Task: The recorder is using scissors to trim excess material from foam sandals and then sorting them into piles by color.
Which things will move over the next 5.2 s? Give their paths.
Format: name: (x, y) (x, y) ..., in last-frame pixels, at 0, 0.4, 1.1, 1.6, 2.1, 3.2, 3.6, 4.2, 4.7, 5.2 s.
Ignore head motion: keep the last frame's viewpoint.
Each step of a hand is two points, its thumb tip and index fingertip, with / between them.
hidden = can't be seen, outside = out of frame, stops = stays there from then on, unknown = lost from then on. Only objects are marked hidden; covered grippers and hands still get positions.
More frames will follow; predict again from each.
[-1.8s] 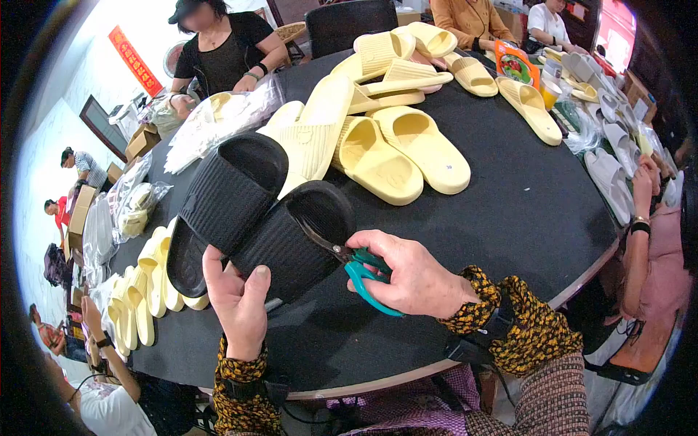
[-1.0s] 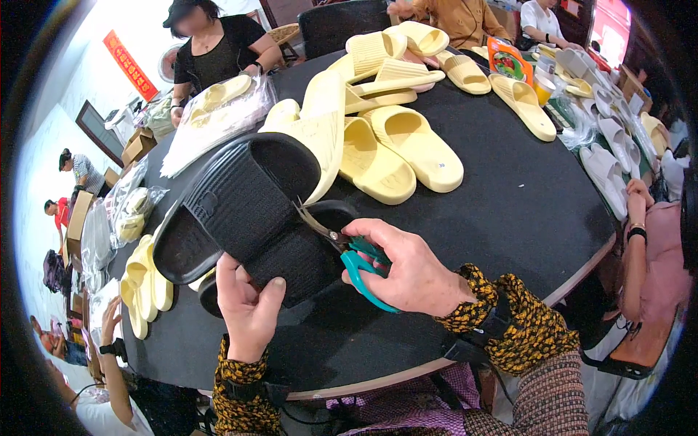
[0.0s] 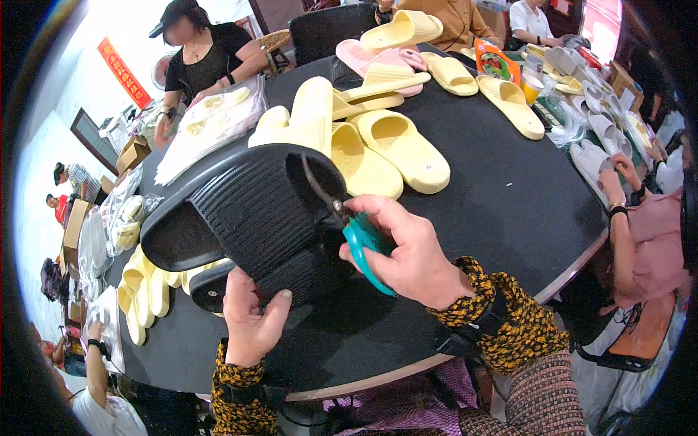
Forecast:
teal-handled scissors: (349, 221) (383, 189) (518, 142) (580, 172) (524, 169) (451, 216) (488, 192) (539, 178) (544, 178) (468, 201)
black foam sandal: (245, 207) (294, 222) (391, 171) (435, 206) (435, 238) (405, 278) (414, 247) (472, 159) stops
black foam sandal: (289, 277) (315, 308) (299, 313) (297, 299) (335, 318) (330, 318) (339, 269) (427, 102) stops
yellow foam sandal: (309, 118) (309, 118) (309, 118) (309, 118) (309, 118) (309, 118) (309, 118) (309, 118) (307, 144) (314, 141)
yellow foam sandal: (269, 126) (269, 126) (269, 126) (269, 126) (269, 126) (269, 126) (269, 126) (269, 126) (269, 126) (258, 142)
left hand: (285, 293)/(260, 250) (299, 308)/(293, 254) (330, 347)/(349, 318) (343, 373)/(350, 369) (303, 377)/(283, 314) (301, 372)/(292, 308) (283, 323)/(269, 268) (279, 259)/(271, 226) (293, 192)/(281, 181) (306, 192)/(298, 180)
right hand: (346, 252)/(350, 208) (364, 205)/(375, 169) (506, 158)/(509, 124) (571, 187)/(570, 142) (522, 195)/(513, 162) (448, 242)/(437, 214) (489, 214)/(475, 193) (529, 180)/(537, 168) (536, 182)/(549, 163) (464, 231)/(453, 185)

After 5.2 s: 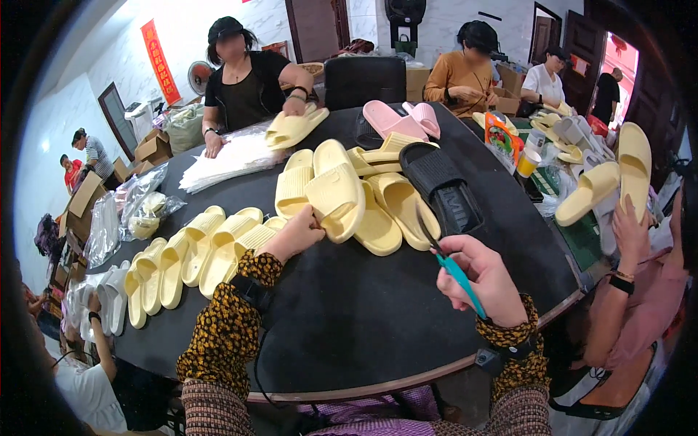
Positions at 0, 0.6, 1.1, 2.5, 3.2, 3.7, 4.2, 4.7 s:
teal-handled scissors: (445, 262) (377, 254) (358, 307) (355, 320) (364, 320) (369, 322) (360, 326) (392, 257)
yellow foam sandal: (337, 191) (368, 250) (357, 263) stops
yellow foam sandal: (294, 185) (321, 248) stops
left hand: (323, 232)/(317, 220) (338, 305)/(337, 293) (294, 289)/(297, 290) (269, 321)/(272, 319) (167, 403)/(170, 405) (270, 412)/(271, 410) (228, 404)/(230, 409) (295, 323)/(297, 301)
right hand: (438, 282)/(438, 249) (374, 270)/(366, 250) (362, 319)/(341, 306) (357, 333)/(343, 330) (367, 334)/(354, 324) (368, 335)/(358, 325) (362, 342)/(346, 329) (390, 271)/(376, 260)

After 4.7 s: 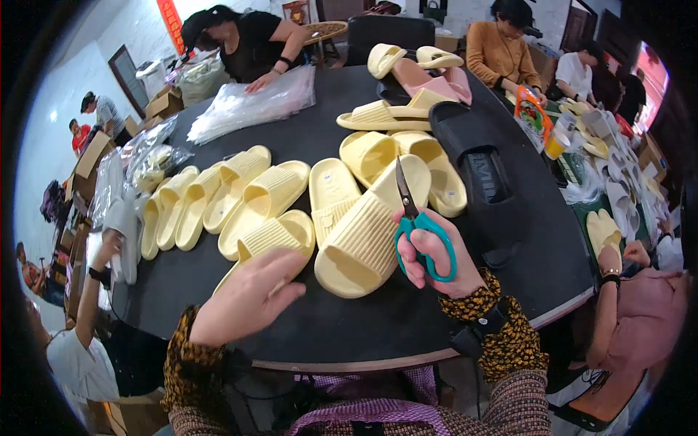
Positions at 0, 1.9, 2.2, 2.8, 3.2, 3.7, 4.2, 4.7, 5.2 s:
teal-handled scissors: (413, 220) (413, 227) (434, 230) (429, 227) (391, 243) (384, 248) (387, 247) (351, 204) (321, 174)
yellow foam sandal: (369, 231) (397, 250) (392, 243) (244, 138) (229, 164) (233, 176) (163, 219) (227, 228) (227, 228)
yellow foam sandal: (333, 202) (333, 202) (326, 279) (326, 194) (320, 191) (325, 213) (242, 247) (290, 284) (289, 280)
left hand: (298, 287)/(302, 262) (382, 271)/(378, 245) (372, 272)/(370, 254) (286, 185)/(269, 159) (282, 205)/(253, 174) (299, 237)/(262, 195) (207, 258)/(179, 229) (291, 255)/(278, 225) (316, 191)/(316, 202)
right hand: (411, 236)/(395, 223) (409, 241)/(415, 210) (418, 237)/(430, 205) (408, 248)/(425, 208) (386, 260)/(395, 219) (384, 265)/(390, 229) (378, 263)/(385, 234) (346, 226)/(352, 181) (329, 209)/(323, 167)

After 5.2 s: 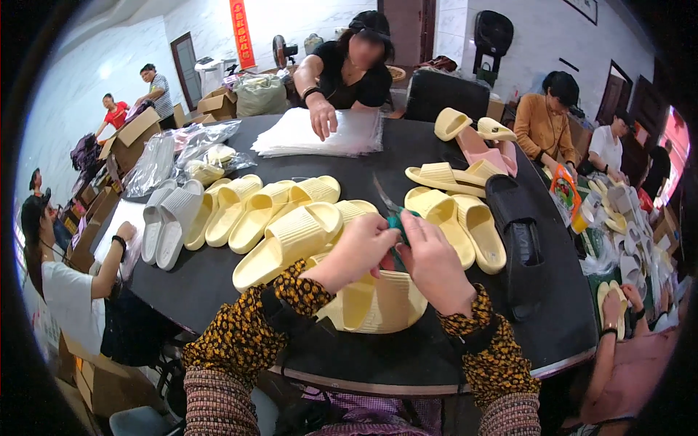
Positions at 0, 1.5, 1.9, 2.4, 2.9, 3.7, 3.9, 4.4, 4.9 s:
teal-handled scissors: (395, 218) (321, 104) (321, 104) hidden hidden hidden hidden hidden hidden
yellow foam sandal: (288, 244) (288, 244) (288, 244) (290, 248) (322, 201) (373, 171) (386, 173) (446, 136) (496, 136)
yellow foam sandal: (354, 303) (354, 303) (356, 304) (365, 308) (379, 270) (411, 246) (418, 249) (466, 198) (505, 158)
left hand: (398, 232)/(393, 242) (311, 148)/(310, 155) (270, 215)/(262, 219) (260, 262)/(261, 263) (285, 233)/(290, 227) (351, 235)/(352, 204) (366, 241)/(366, 212) (401, 234)/(393, 190) (263, 282)/(250, 250)
right hand: (404, 249)/(408, 214) (439, 304)/(442, 284) (421, 315)/(423, 288) (421, 314)/(417, 307) (432, 297)/(427, 292) (440, 290)/(434, 289) (434, 294)/(428, 291) (473, 250)/(461, 242) (505, 178)/(499, 176)

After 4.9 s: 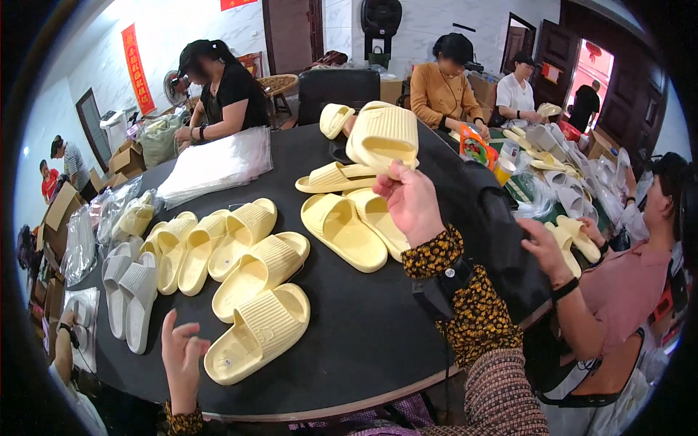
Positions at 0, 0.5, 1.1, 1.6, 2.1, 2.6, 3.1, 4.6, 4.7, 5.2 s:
yellow foam sandal: (374, 120) (391, 109) (393, 112) (429, 132) (428, 160) (428, 160) (428, 160) hidden hidden hidden
yellow foam sandal: (387, 142) (381, 130) (386, 128) (430, 149) (434, 172) (434, 172) (434, 172) hidden hidden hidden
yellow foam sandal: (257, 334) (257, 334) (257, 334) (257, 334) (257, 334) (265, 334) (309, 361) (436, 284) (439, 285) (449, 288)
yellow foam sandal: (261, 272) (261, 272) (261, 272) (261, 272) (261, 272) (254, 276) (298, 291) (447, 243) stops
yellow foam sandal: (242, 237) (242, 237) (242, 237) (242, 237) (242, 237) (242, 237) (241, 240) (480, 227) stops
yellow foam sandal: (203, 251) (203, 251) (203, 251) (203, 251) (203, 251) (203, 251) (206, 246) (416, 196) stops
yellow foam sandal: (174, 251) (174, 251) (174, 251) (174, 251) (174, 251) (174, 251) (174, 251) (174, 251) (181, 237) (189, 244)
yellow foam sandal: (153, 242) (153, 242) (153, 242) (153, 242) (153, 242) (153, 242) (153, 242) (153, 242) (153, 242) (171, 234)
left hand: (193, 339)/(173, 311) (201, 381)/(193, 367) (204, 380)/(198, 371) (203, 383)/(198, 372) (210, 380)/(204, 367) (219, 375)/(219, 352) (209, 280)/(201, 260) (211, 250)/(192, 234) (197, 251)/(178, 233) (172, 240)/(167, 232)
right hand: (395, 161)/(389, 161) (382, 141)/(380, 140) (390, 144)/(386, 139) (445, 165)/(437, 162) (428, 194)/(428, 200) (271, 324)/(263, 290) (331, 349)/(339, 307) (428, 310)/(411, 294) (428, 309)/(413, 294) (429, 308)/(417, 294)

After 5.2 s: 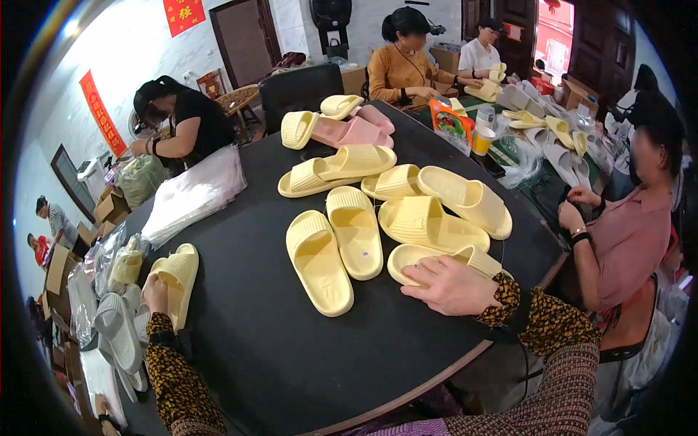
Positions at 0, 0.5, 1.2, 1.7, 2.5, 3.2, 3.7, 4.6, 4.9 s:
yellow foam sandal: (179, 281) (246, 206) (326, 236) (326, 236) (326, 236) (326, 236) (326, 236) hidden hidden
yellow foam sandal: (159, 275) (233, 227) (297, 195) (297, 195) hidden hidden hidden hidden hidden
gray foam sandal: (118, 329) (118, 329) (118, 329) (145, 300) (373, 231) (365, 250) (364, 242) (410, 225) (414, 222)
gray foam sandal: (112, 365) (112, 365) (112, 365) (106, 355) (256, 237) (358, 152) stops
gray foam sandal: (146, 351) (146, 351) (146, 351) (146, 351) (146, 351) (213, 316) (305, 241) (318, 235) (346, 212)
gray foam sandal: (122, 351) (122, 351) (122, 351) (122, 351) (122, 351) (172, 305) (256, 244) (274, 226) (307, 205)
left hand: (162, 281)/(156, 274) (221, 197)/(223, 186) (144, 293)/(126, 289) (146, 311)/(148, 304) (200, 272)/(189, 258) (190, 297)/(193, 303) (278, 227)/(280, 215) (318, 278)/(281, 238) (338, 254)/(300, 214)
right hand: (429, 298)/(414, 287) (433, 299)/(413, 289) (432, 294)/(415, 285) (435, 292)/(418, 283) (442, 279)/(429, 267) (401, 309)/(382, 291) (394, 265)/(389, 239) (446, 305)/(438, 271) (442, 303)/(434, 269)

